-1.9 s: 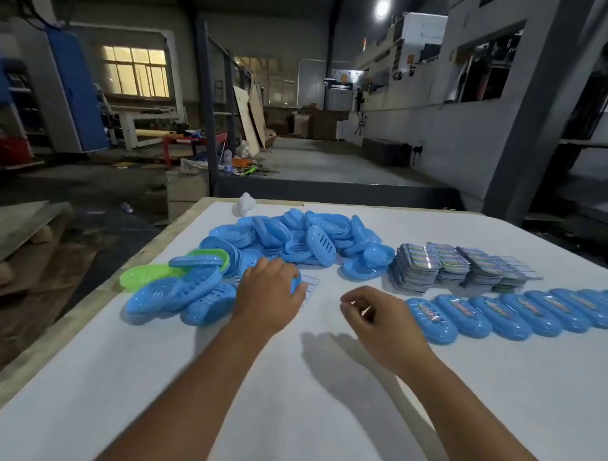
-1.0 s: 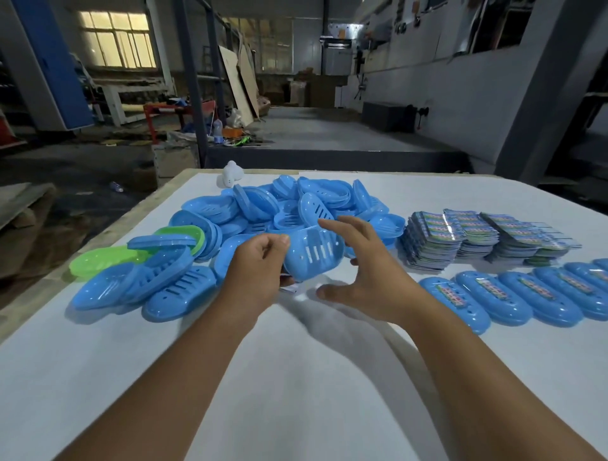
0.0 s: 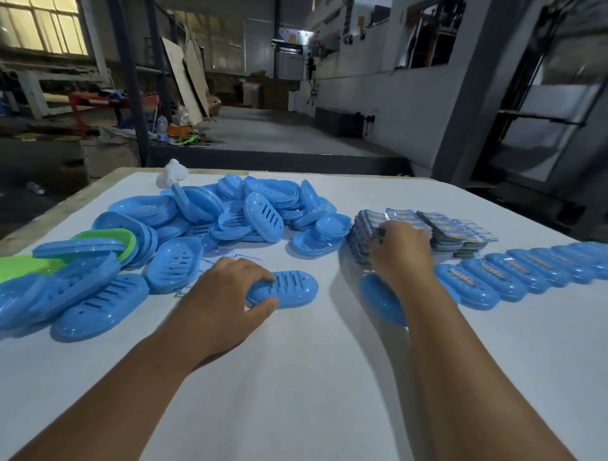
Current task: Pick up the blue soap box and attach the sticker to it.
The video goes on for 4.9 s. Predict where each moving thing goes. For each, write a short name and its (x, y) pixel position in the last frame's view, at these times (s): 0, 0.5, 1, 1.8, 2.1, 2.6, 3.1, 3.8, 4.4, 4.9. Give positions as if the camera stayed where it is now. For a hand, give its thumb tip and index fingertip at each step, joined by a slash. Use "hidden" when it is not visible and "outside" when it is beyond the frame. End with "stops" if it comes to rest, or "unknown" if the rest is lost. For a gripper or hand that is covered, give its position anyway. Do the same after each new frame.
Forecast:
strip of colorful stickers: (376, 221) (376, 222) (267, 240) (282, 267) (284, 273) (249, 270) (219, 299) (216, 314) stops
small colorful sticker: hidden hidden (262, 221) (280, 239) (281, 241) (288, 242) (280, 251) (276, 248) (281, 253) (281, 280)
left hand: (276, 297)/(273, 275) (268, 256)/(267, 266) (256, 231)/(259, 240) (260, 239)/(265, 257) (273, 239)/(279, 249) (226, 239)/(229, 255) (200, 258)/(192, 268) (277, 239)/(281, 247) (273, 242)/(271, 255) (267, 277)/(257, 292)
right hand: (388, 239)/(380, 247) (377, 221)/(377, 228) (259, 281)/(269, 264) (293, 241)/(297, 242) (281, 238)/(279, 253) (298, 240)/(296, 251) (293, 247)/(300, 260) (277, 244)/(278, 257) (297, 246)/(313, 261) (293, 272)/(314, 285)

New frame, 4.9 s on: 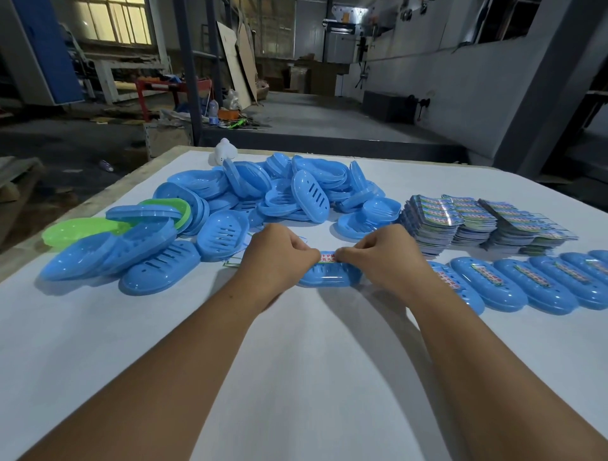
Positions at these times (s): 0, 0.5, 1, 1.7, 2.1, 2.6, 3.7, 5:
blue slotted soap box: (328, 272) (327, 271) (326, 270) (408, 304) (432, 299) (461, 293) stops
blue slotted soap box: (222, 235) (222, 235) (222, 235) (222, 235) (222, 235) (213, 232) (310, 252) (325, 272)
strip of colorful stickers: (266, 280) (266, 280) (266, 280) (266, 280) (266, 280) (266, 280) (266, 280) (320, 247)
small colorful sticker: (327, 258) (328, 259) (325, 258) hidden hidden (461, 285) stops
left hand: (311, 254)/(301, 269) (322, 255)/(311, 260) (318, 245)/(299, 237) (308, 234)/(301, 233) (307, 237)/(302, 238) (251, 227)/(237, 226) (291, 212)/(295, 237) (316, 230)/(310, 222)
right hand: (338, 252)/(359, 267) (337, 254)/(354, 266) (332, 252)/(329, 231) (377, 282)/(394, 266) (423, 275)/(413, 244) (341, 246)/(332, 234) (309, 264)/(306, 224) (324, 235)/(323, 227)

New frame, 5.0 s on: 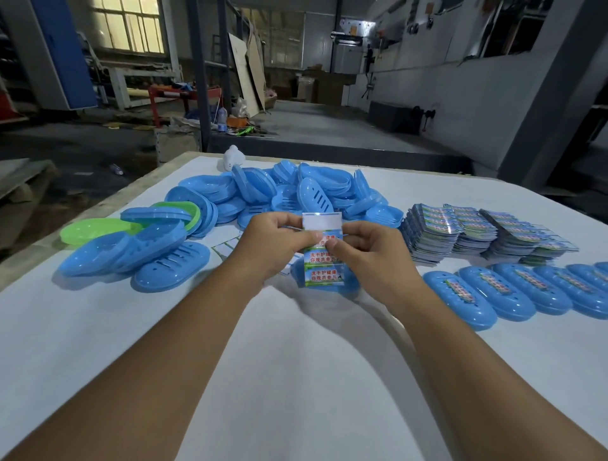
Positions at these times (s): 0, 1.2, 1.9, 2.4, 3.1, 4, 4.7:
strip of colorful stickers: (323, 250) (313, 245) (273, 256) (235, 267) stops
small colorful sticker: (323, 240) (332, 237) (331, 245) (331, 245) (334, 239) (328, 264) (329, 264)
left hand: (320, 235)/(314, 228) (296, 230)/(305, 231) (311, 240)/(310, 245) (332, 241)/(334, 251) (324, 231)/(324, 246) (314, 258)/(305, 271) (328, 256)/(309, 257)
right hand: (328, 240)/(327, 233) (342, 234)/(340, 246) (338, 242)/(347, 258) (327, 240)/(336, 258) (344, 236)/(351, 256) (336, 261)/(359, 273) (333, 259)/(355, 274)

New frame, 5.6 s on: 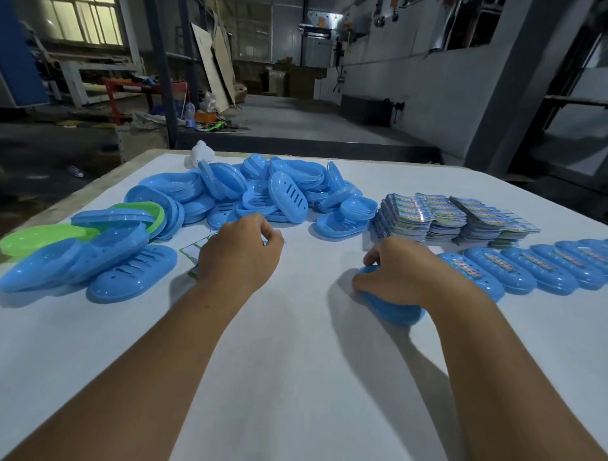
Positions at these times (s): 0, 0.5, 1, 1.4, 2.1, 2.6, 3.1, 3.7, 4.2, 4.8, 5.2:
blue slotted soap box: (388, 298) (429, 292) stops
blue slotted soap box: (133, 274) (133, 274) (126, 278) (133, 275) (246, 232) (300, 263) (304, 268) stops
strip of colorful stickers: (192, 271) (192, 271) (192, 271) (192, 271) hidden hidden (240, 268) (291, 223) (295, 227) (296, 242) (293, 233)
small colorful sticker: hidden hidden hidden hidden hidden hidden hidden (297, 230) (302, 234) (304, 244) (304, 242)
left hand: (273, 228)/(267, 238) (273, 231)/(265, 240) (203, 252)/(195, 224) (198, 259)/(194, 245) (263, 243)/(252, 208) (279, 243)/(270, 226) (228, 247)/(227, 238) (280, 222)/(280, 219) (285, 235)/(291, 244) (301, 245)/(307, 247) (299, 246)/(307, 249)
right hand: (357, 279)/(367, 270) (395, 275)/(377, 248) (335, 263)/(325, 248) (330, 260)/(330, 228) (316, 252)/(312, 227) (316, 245)/(317, 233) (325, 249)/(326, 236) (309, 235)/(309, 223) (314, 233)/(327, 225) (309, 238)/(307, 255) (308, 242)/(312, 255)

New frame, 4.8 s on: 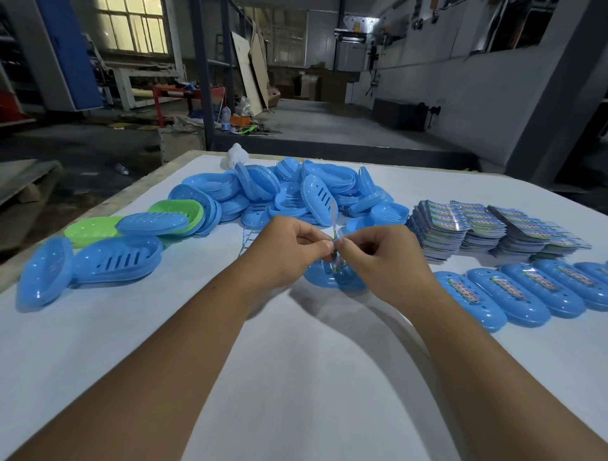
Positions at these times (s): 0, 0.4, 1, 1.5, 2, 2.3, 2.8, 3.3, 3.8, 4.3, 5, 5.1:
strip of colorful stickers: (335, 242) (332, 234) (336, 233) (336, 232) (338, 231) (340, 230) (288, 243) hidden hidden hidden hidden hidden
small colorful sticker: (335, 246) (336, 244) (335, 244) (337, 243) (338, 242) (347, 242) (346, 244) (337, 244) (337, 237) (340, 238) (338, 253) (338, 258)
left hand: (332, 247)/(339, 250) (330, 248)/(338, 252) (329, 245)/(335, 248) (330, 246)/(337, 247) (331, 244)/(337, 245) (319, 234)/(316, 243) (263, 226)/(257, 237) (330, 235)/(319, 249) (337, 239)/(337, 246) (334, 242)/(328, 254) (332, 247)/(313, 262) (330, 250)/(309, 268)
right hand: (341, 241)/(339, 258) (340, 244)/(343, 258) (340, 241)/(335, 253) (342, 243)/(346, 257) (344, 241)/(343, 254) (353, 241)/(357, 255) (359, 246)/(372, 263) (348, 243)/(357, 260) (343, 241)/(342, 259) (349, 232)/(349, 248) (349, 247)/(374, 266) (350, 253)/(375, 269)

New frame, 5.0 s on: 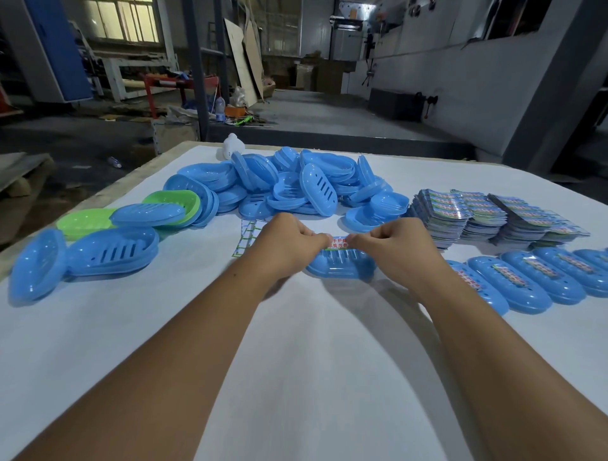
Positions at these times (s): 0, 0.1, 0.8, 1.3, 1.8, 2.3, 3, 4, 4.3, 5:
blue slotted soap box: (340, 261) (340, 261) (341, 265) (345, 259) (426, 298) (444, 292) (467, 285) stops
blue slotted soap box: (366, 220) (366, 220) (366, 220) (366, 220) (366, 220) (366, 220) (372, 199) (334, 255) stops
strip of colorful stickers: hidden hidden hidden hidden hidden hidden hidden hidden (277, 239) (324, 207)
small colorful sticker: (338, 242) (339, 248) (341, 253) (344, 252) hidden hidden (462, 278) stops
left hand: (332, 236)/(312, 252) (330, 240)/(309, 258) (332, 246)/(312, 258) (319, 219)/(311, 227) (307, 218)/(305, 230) (314, 227)/(306, 237) (331, 237)/(320, 208) (350, 253)/(328, 232) (281, 242)/(254, 228) (317, 220)/(296, 212)
right hand: (350, 236)/(375, 255) (351, 242)/(376, 259) (346, 247)/(364, 263) (333, 265)/(319, 224) (388, 280)/(410, 276) (381, 248)/(373, 224) (359, 207)/(362, 213) (342, 240)/(350, 233) (342, 239)/(350, 235) (329, 229)/(326, 229)

